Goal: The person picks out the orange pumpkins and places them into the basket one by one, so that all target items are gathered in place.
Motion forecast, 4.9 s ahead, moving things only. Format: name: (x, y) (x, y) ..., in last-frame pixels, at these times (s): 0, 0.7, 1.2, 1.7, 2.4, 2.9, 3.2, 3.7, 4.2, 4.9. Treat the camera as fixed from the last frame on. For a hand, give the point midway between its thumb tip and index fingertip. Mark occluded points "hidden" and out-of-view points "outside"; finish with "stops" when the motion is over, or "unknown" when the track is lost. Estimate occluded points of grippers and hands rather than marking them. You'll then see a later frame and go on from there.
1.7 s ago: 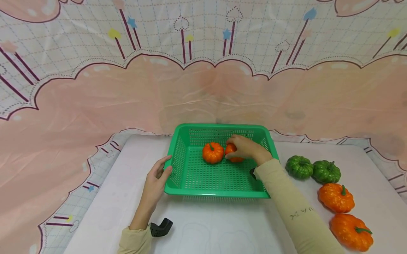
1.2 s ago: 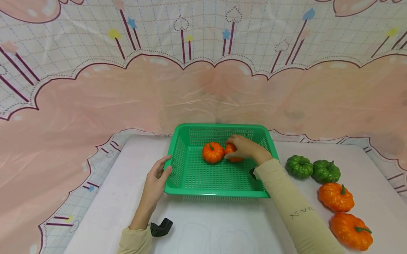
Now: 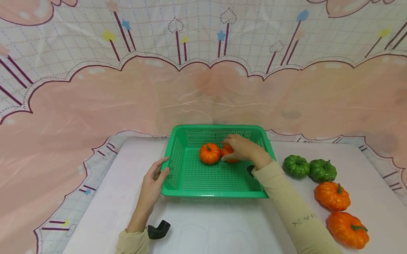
right hand: (217, 152) (220, 150) (226, 150) (230, 151) (242, 154) (248, 156) (252, 157) (259, 162) (267, 161) (281, 164)

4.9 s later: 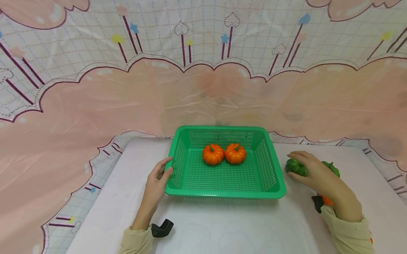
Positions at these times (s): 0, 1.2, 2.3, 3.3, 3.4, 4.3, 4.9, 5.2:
medium orange pumpkin: (328, 200) (328, 200) (328, 200) (328, 200) (328, 200) (339, 199) (338, 195) (335, 193)
right hand: (283, 165) (303, 174) (314, 181) (324, 189) (324, 190) (324, 191) (324, 186) (319, 184)

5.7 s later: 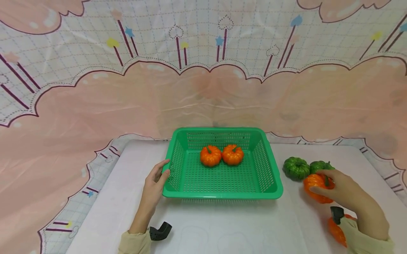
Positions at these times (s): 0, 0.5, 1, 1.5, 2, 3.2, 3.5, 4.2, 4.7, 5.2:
medium orange pumpkin: (320, 188) (312, 182) (303, 175) (297, 171) (291, 167) (265, 162) (259, 162) (248, 164) (243, 163) (235, 164)
right hand: (308, 179) (300, 176) (291, 169) (285, 165) (280, 162) (254, 159) (249, 161) (238, 162) (233, 161) (225, 161)

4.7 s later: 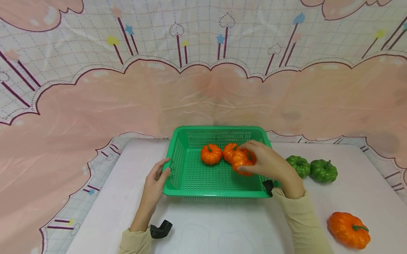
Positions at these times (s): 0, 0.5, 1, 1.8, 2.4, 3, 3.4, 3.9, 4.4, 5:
medium orange pumpkin: (244, 162) (236, 163) (228, 164) (220, 166) (215, 169) (214, 170) (213, 170) (213, 171) stops
right hand: (233, 160) (225, 160) (218, 162) (209, 165) (204, 169) (203, 169) (202, 169) (202, 171) stops

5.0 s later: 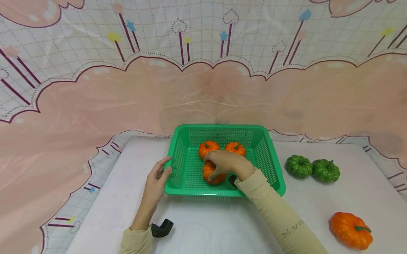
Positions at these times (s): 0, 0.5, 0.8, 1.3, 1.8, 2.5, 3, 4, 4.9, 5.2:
right hand: (203, 173) (202, 172) (203, 171) (207, 169) (213, 169) (223, 171) (230, 171) (240, 172) (256, 176) (261, 177)

